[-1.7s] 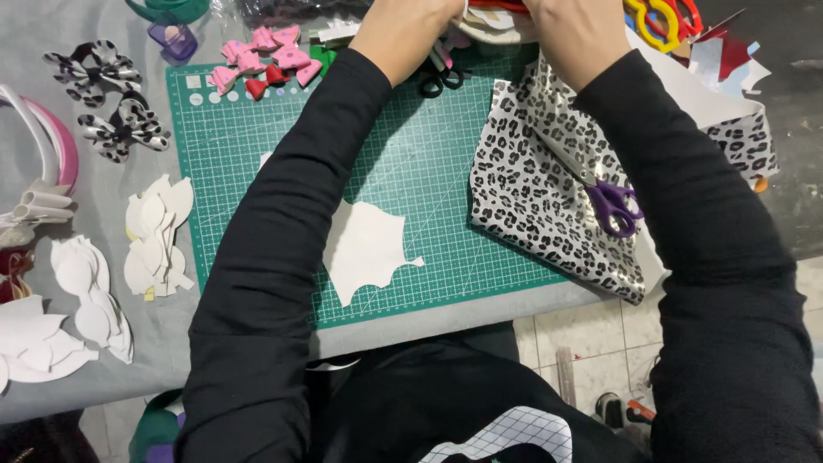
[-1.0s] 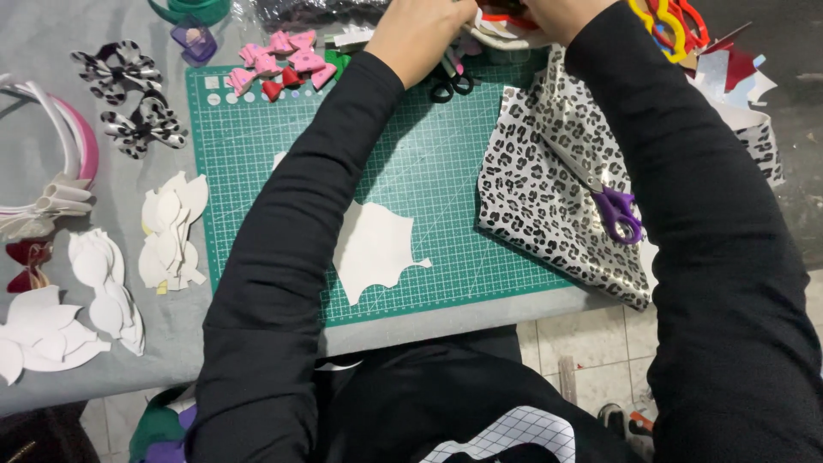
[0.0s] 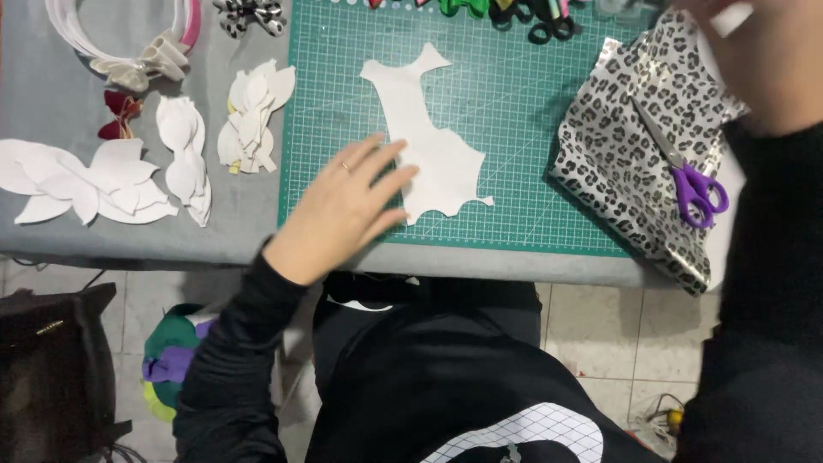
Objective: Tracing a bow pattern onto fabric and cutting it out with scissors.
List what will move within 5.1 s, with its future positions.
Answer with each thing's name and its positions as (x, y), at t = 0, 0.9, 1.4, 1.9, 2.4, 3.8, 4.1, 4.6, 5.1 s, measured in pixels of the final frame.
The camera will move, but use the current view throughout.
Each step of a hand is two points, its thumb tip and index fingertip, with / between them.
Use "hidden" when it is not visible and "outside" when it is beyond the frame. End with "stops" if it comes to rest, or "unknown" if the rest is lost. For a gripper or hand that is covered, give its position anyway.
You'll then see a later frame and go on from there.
long rounded gold bow template: hidden (513, 166) (520, 181) (480, 187) (443, 192) stops
silver leopard print fabric: (643, 148) (643, 148) (643, 148) (643, 148) (643, 148) (647, 132) stops
left hand: (404, 215)/(410, 168) (411, 228)/(397, 181) (404, 220)/(401, 189) (398, 212)/(398, 176) (396, 214)/(399, 172) stops
right hand: (698, 15)/(689, 9) (505, 182)/(512, 164) (515, 198)/(535, 176) (483, 196)/(500, 177) (498, 207)/(512, 187) (684, 204)/(725, 184) (665, 235)/(672, 186) unknown

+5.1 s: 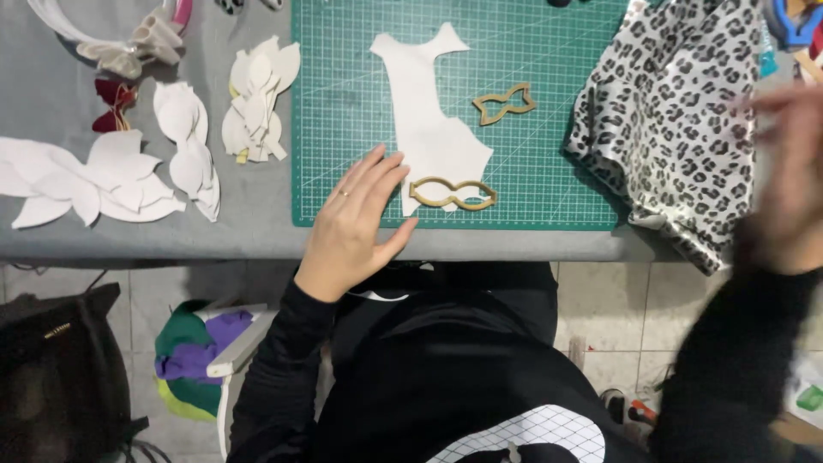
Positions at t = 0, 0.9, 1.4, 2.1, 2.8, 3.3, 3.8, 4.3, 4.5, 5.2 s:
long rounded gold bow template: (453, 194) (430, 198) (432, 193) (431, 193) (430, 196) (427, 199) (424, 203) (425, 203) (428, 200) (430, 198)
brown pencil: hidden (519, 208) (523, 205) (523, 206) (557, 218) (488, 207) (475, 212) (480, 193) (491, 173) (503, 150)
left hand: (410, 218)/(401, 166) (417, 220)/(405, 172) (416, 213)/(405, 182) (418, 211)/(407, 184) (422, 214)/(418, 196) stops

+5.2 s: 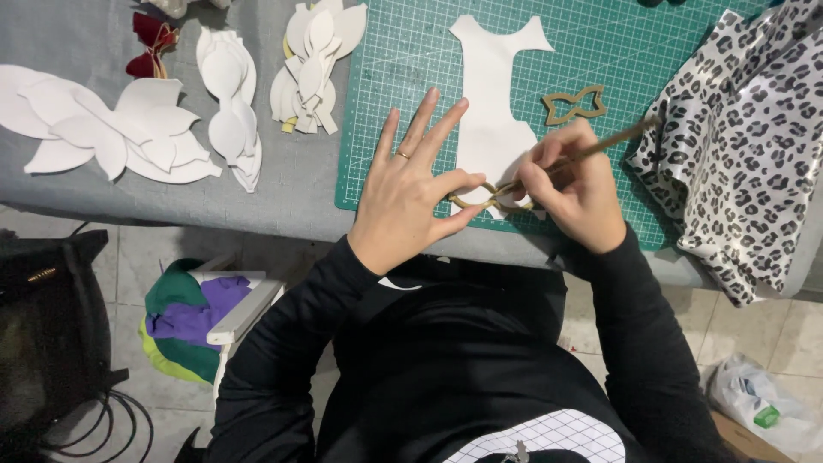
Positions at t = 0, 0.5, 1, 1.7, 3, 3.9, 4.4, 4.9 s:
long rounded gold bow template: (494, 195) (490, 198) (490, 198) (495, 195) (493, 193) (494, 189) (473, 231) (492, 175)
brown pencil: (574, 156) (539, 203) (539, 216) (577, 216) (584, 194) (645, 191) (583, 251) (574, 210)
left hand: (477, 212)/(470, 194) (475, 209)/(469, 192) (474, 211)/(468, 192) (478, 209)/(470, 191) (477, 206)/(472, 187) (478, 208)/(476, 183) (455, 247)/(458, 208) (477, 192)/(476, 153)
right hand: (525, 171)/(550, 160) (485, 193)/(513, 189) (487, 195)/(517, 193) (521, 193)/(546, 197) (526, 187)/(553, 184) (571, 183)/(594, 177) (539, 235)/(549, 213) (532, 194)/(548, 167)

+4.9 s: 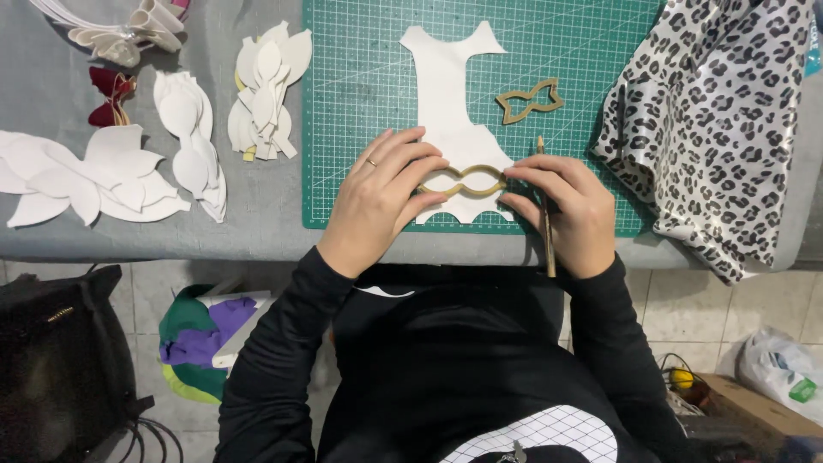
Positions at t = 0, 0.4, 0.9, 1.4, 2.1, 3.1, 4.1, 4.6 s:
left hand: (445, 200)/(438, 162) (450, 224)/(441, 164) (448, 220)/(436, 167) (446, 216)/(437, 171) (441, 211)/(435, 177) stops

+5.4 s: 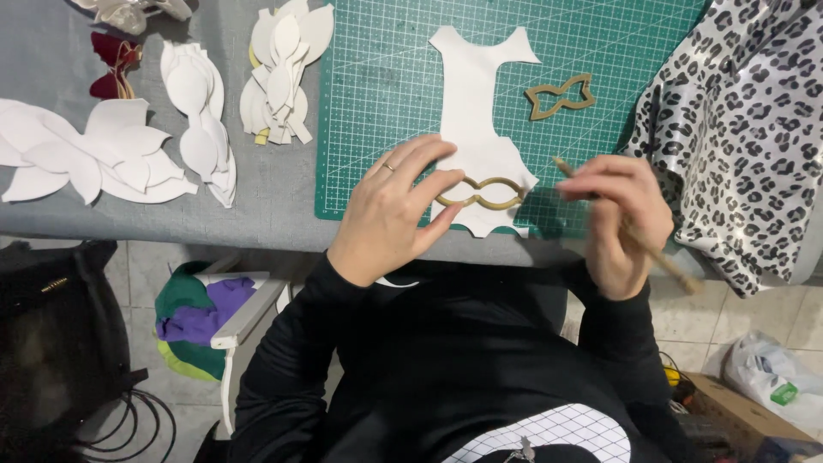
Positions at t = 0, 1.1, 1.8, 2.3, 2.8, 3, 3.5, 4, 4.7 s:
brown pencil: (626, 226) (524, 201) (557, 156) (570, 175) (528, 199) (525, 204) (554, 221) (582, 186) (596, 196)
right hand: (591, 196)/(567, 184) (468, 195)/(494, 188) (504, 174)/(529, 163) (505, 177)/(534, 170) (474, 194)/(498, 187) (470, 194)/(499, 186) (493, 192)/(522, 195) (518, 175)/(546, 177) (541, 180)/(569, 183)

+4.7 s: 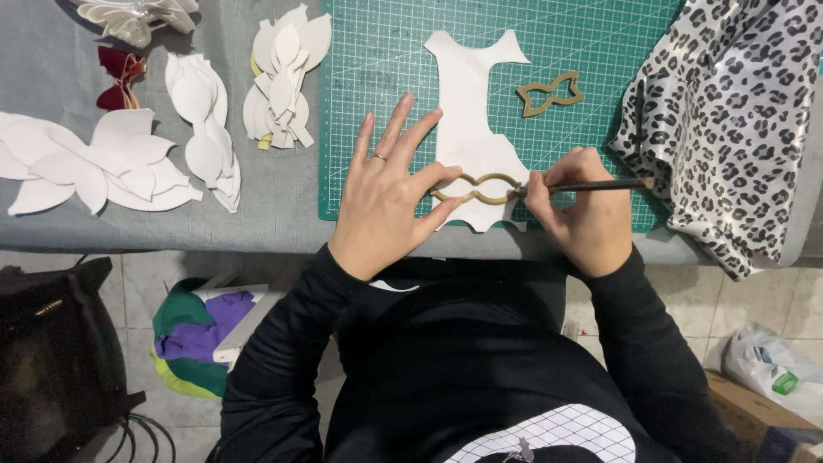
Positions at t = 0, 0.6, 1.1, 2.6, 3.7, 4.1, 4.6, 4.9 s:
long rounded gold bow template: (475, 188) (474, 185) (476, 185) (558, 26) (548, 25) stops
small notched gold bow template: (549, 94) (549, 94) (549, 94) (549, 94) (484, 159) (477, 158) (499, 185) (498, 183)
brown pencil: (584, 186) (571, 175) (582, 152) (633, 78) (569, 160) (555, 161) (574, 209) (572, 211)
left hand: (458, 203)/(450, 183) (458, 203)/(449, 183) (460, 203)/(449, 185) (448, 206)/(423, 137) (458, 226)/(431, 151) (460, 227)/(441, 146) (471, 222)/(459, 148) (490, 209)/(489, 151)
right hand: (530, 175)/(557, 176) (508, 176)/(537, 169) (520, 173)/(545, 165) (599, 54)/(612, 28) (529, 142)/(525, 124) (502, 176)/(502, 136) (521, 208)/(543, 173) (517, 210)/(543, 172)

